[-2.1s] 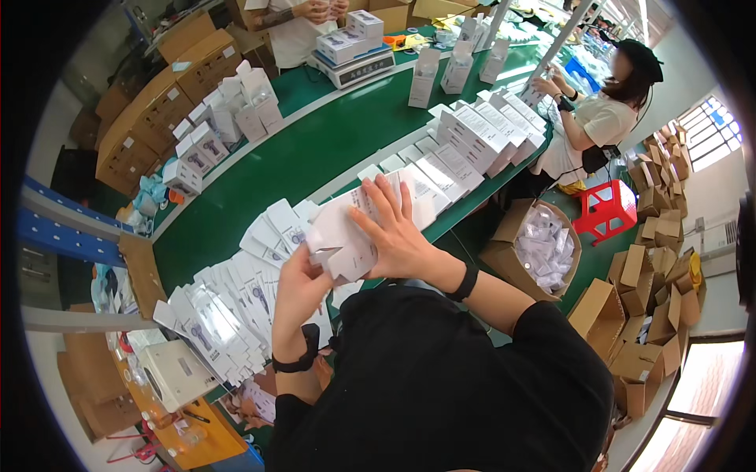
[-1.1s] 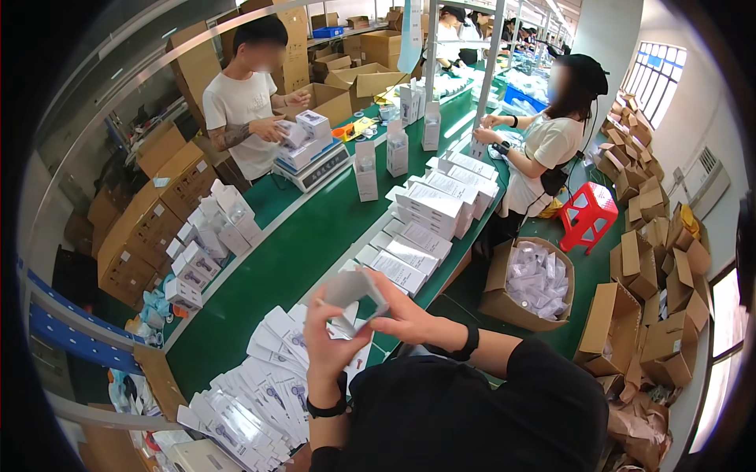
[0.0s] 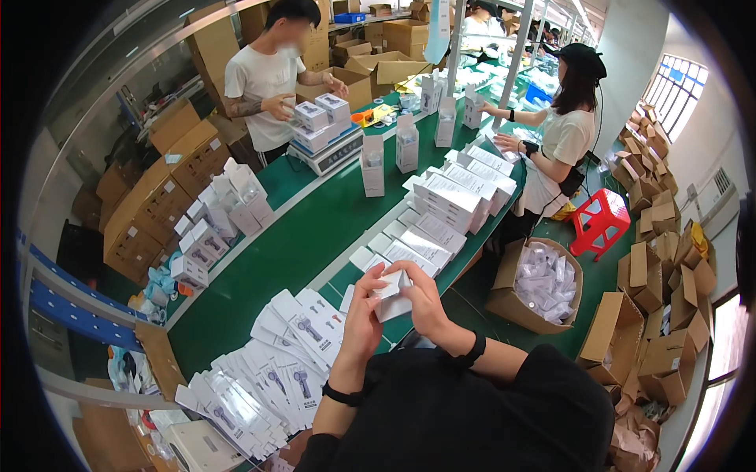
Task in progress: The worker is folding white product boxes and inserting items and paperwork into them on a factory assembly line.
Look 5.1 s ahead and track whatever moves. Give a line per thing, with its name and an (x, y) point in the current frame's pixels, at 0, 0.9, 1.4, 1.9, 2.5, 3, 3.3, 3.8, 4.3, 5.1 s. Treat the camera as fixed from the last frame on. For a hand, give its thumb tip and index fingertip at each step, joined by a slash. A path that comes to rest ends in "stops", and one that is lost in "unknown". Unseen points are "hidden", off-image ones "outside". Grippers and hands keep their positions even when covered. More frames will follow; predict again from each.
white folding product box: (391, 294) (393, 306) (437, 219) (437, 219) (437, 219) (437, 219) (437, 219) (437, 219) (437, 219) hidden
white folding product box: (314, 330) (314, 330) (314, 330) (302, 337) (361, 309) (374, 310) (377, 277) (379, 288) (388, 289) (413, 234)
left hand: (378, 300)/(377, 278) (383, 319)/(370, 286) (346, 349)/(331, 324) (351, 360)/(342, 342) (364, 346)/(359, 322) (362, 322)/(347, 302) (390, 314)/(371, 280) (383, 291)/(384, 270) (386, 304)/(389, 286) (356, 346)/(339, 317)
right hand: (402, 290)/(391, 271) (397, 310)/(396, 281) (444, 231)/(445, 214) (569, 368)/(600, 348) (380, 351)/(355, 290) (383, 339)/(376, 282) (385, 290)/(387, 252) (397, 291)/(388, 260) (403, 294)/(388, 263) (428, 258)/(426, 241)

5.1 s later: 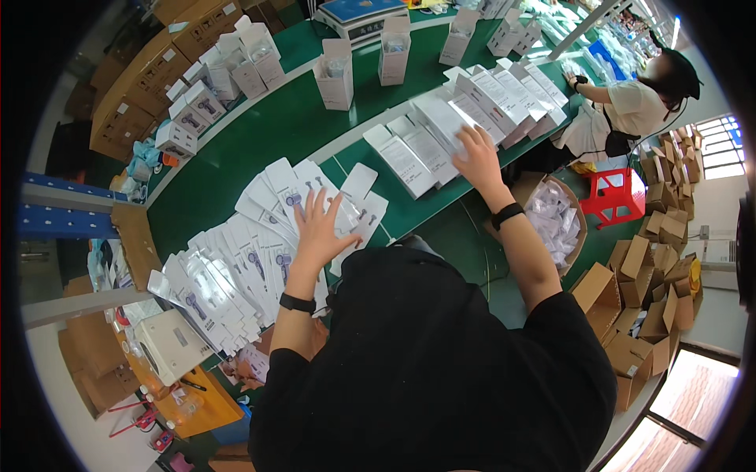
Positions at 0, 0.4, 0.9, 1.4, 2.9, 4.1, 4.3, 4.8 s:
white folding product box: (305, 201) (311, 208) (364, 199) (362, 211) (372, 158) (393, 158) (393, 158) hidden
open filled white box: (334, 76) (334, 76) (334, 76) (334, 76) (334, 76) (334, 76) (334, 76) (208, 87)
open filled white box: (393, 52) (393, 52) (393, 52) (393, 52) (393, 52) (393, 52) (305, 73) (272, 90)
left hand: (351, 235)/(338, 198) (335, 254)/(329, 235) (329, 221)/(332, 218) (339, 237)/(321, 176) (305, 181)/(291, 172) (297, 204)/(287, 194) stops
right hand: (455, 156)/(458, 137) (420, 187)/(421, 183) (356, 245)/(349, 174) (372, 235)/(366, 174) (408, 186)/(387, 168) (298, 83)/(316, 77) (303, 85)/(313, 78) (267, 124)/(271, 113)

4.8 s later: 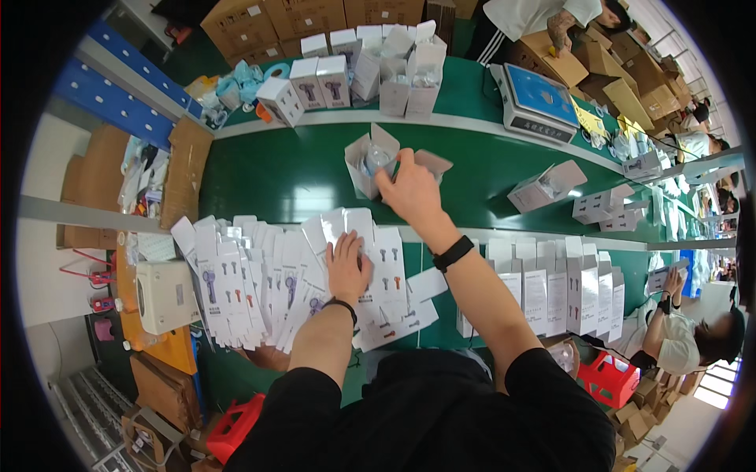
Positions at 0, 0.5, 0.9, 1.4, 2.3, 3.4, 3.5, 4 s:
open filled white box: (370, 163) (408, 145) (467, 101) (454, 74) (458, 68) stops
open filled white box: (425, 172) (439, 157) (480, 117) (471, 93) (481, 81) stops
open filled white box: (545, 189) (545, 189) (545, 189) (545, 189) (504, 102) stops
open filled white box: (600, 205) (600, 205) (600, 205) (600, 205) (600, 205) (600, 205) (600, 205) (558, 197)
right hand: (388, 173)/(399, 163) (439, 134)/(452, 128) (488, 98)/(500, 97) (470, 95)/(473, 87) (529, 98)/(526, 108) (603, 146)/(600, 147) (601, 147)/(599, 150) (597, 179)/(596, 176)

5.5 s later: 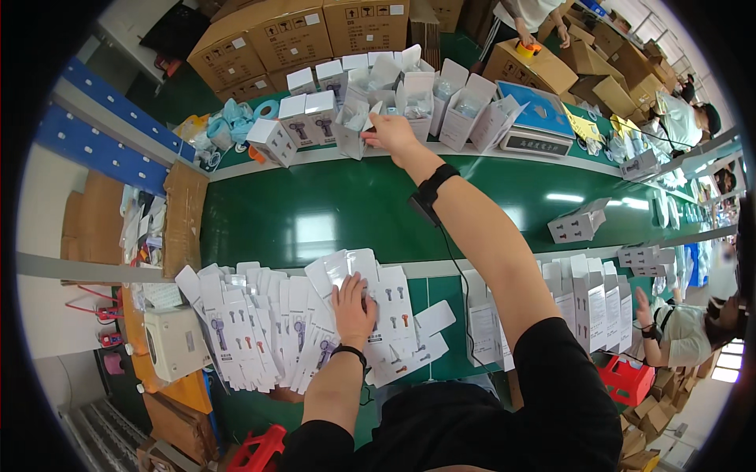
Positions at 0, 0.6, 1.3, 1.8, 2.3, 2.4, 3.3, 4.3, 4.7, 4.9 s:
open filled white box: (578, 223) (550, 204) (513, 182) (449, 140) (440, 129) (443, 127) (443, 127) hidden hidden hidden
left hand: (366, 299)/(362, 283) (362, 297)/(358, 282) (364, 297)/(360, 282) (365, 298)/(361, 283) (367, 300)/(363, 284) (365, 300)/(361, 285) (369, 295)/(365, 279) (383, 365)/(388, 337) (381, 366)/(392, 345) (373, 369)/(384, 350)
right hand: (367, 113)/(363, 124) (557, 139)/(569, 154) (538, 166)/(532, 175) (461, 113)/(460, 127) (430, 109)/(438, 120) (429, 115)/(436, 125) (481, 340)/(437, 281) unknown

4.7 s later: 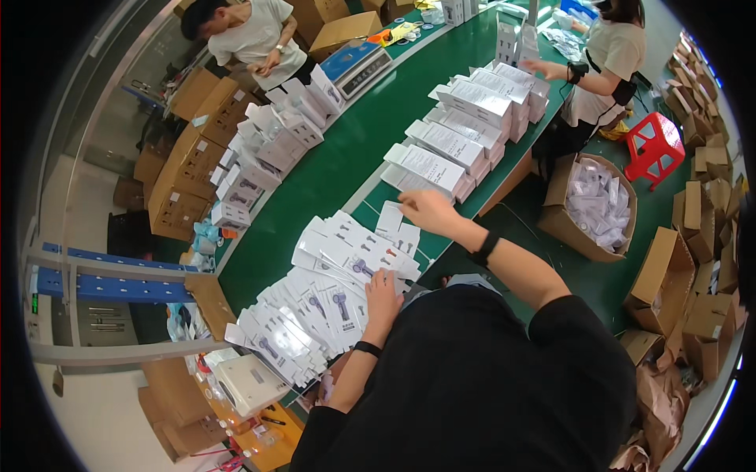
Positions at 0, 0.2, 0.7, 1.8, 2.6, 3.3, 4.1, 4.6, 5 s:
white folding product box: (364, 257) (364, 260) (348, 256) (364, 221) (390, 211) (435, 149) (424, 152) stops
white folding product box: hidden hidden hidden hidden (334, 247) (350, 255) (365, 247) (365, 234) (387, 225)
left hand: (401, 296)/(390, 272) (397, 303)/(388, 280) (374, 298)/(369, 273) (377, 249)/(341, 216) (395, 234)/(389, 211) (398, 290)/(374, 264) (355, 278)/(335, 258) (368, 255)/(340, 218) (386, 236)/(379, 211)
right hand: (400, 209)/(402, 202) (408, 233)/(406, 209) (420, 203)/(425, 176) (371, 233)/(364, 194) (400, 221)/(386, 195) (455, 179)/(452, 162) (379, 283)/(345, 228) (368, 236)/(353, 202) (398, 222)/(381, 200)

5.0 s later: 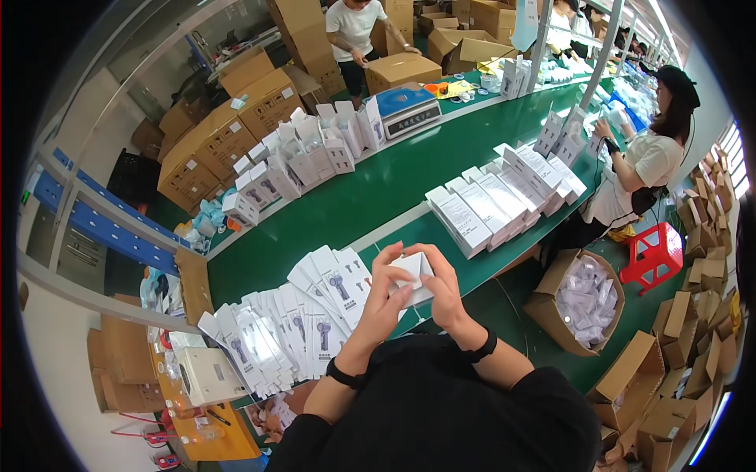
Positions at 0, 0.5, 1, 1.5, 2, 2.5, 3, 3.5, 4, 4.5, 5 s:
white folding product box: (410, 278) (410, 280) (414, 289) (483, 176) (515, 173) (515, 173) (515, 173) hidden hidden hidden hidden
white folding product box: (343, 284) (343, 284) (343, 284) (343, 284) (350, 291) (356, 291) (353, 319) (390, 320) (396, 314) (377, 319) (497, 183)
left hand: (402, 286)/(404, 260) (418, 298)/(405, 265) (421, 308)/(400, 258) (388, 316)/(371, 280) (371, 329)/(368, 313) (346, 296)/(339, 275) (365, 322)/(353, 303) (414, 308)/(400, 267) (417, 297)/(417, 282) (414, 321)/(395, 274) (375, 323)/(364, 302)
right hand: (418, 277)/(409, 251) (417, 279)/(413, 249) (421, 293)/(423, 255) (498, 203)/(515, 179) (465, 245)/(470, 234) (368, 329)/(355, 263) (390, 325)/(373, 279) (421, 285)/(414, 248) (436, 284)/(424, 252) (413, 305)/(413, 264) (509, 203)/(517, 184)

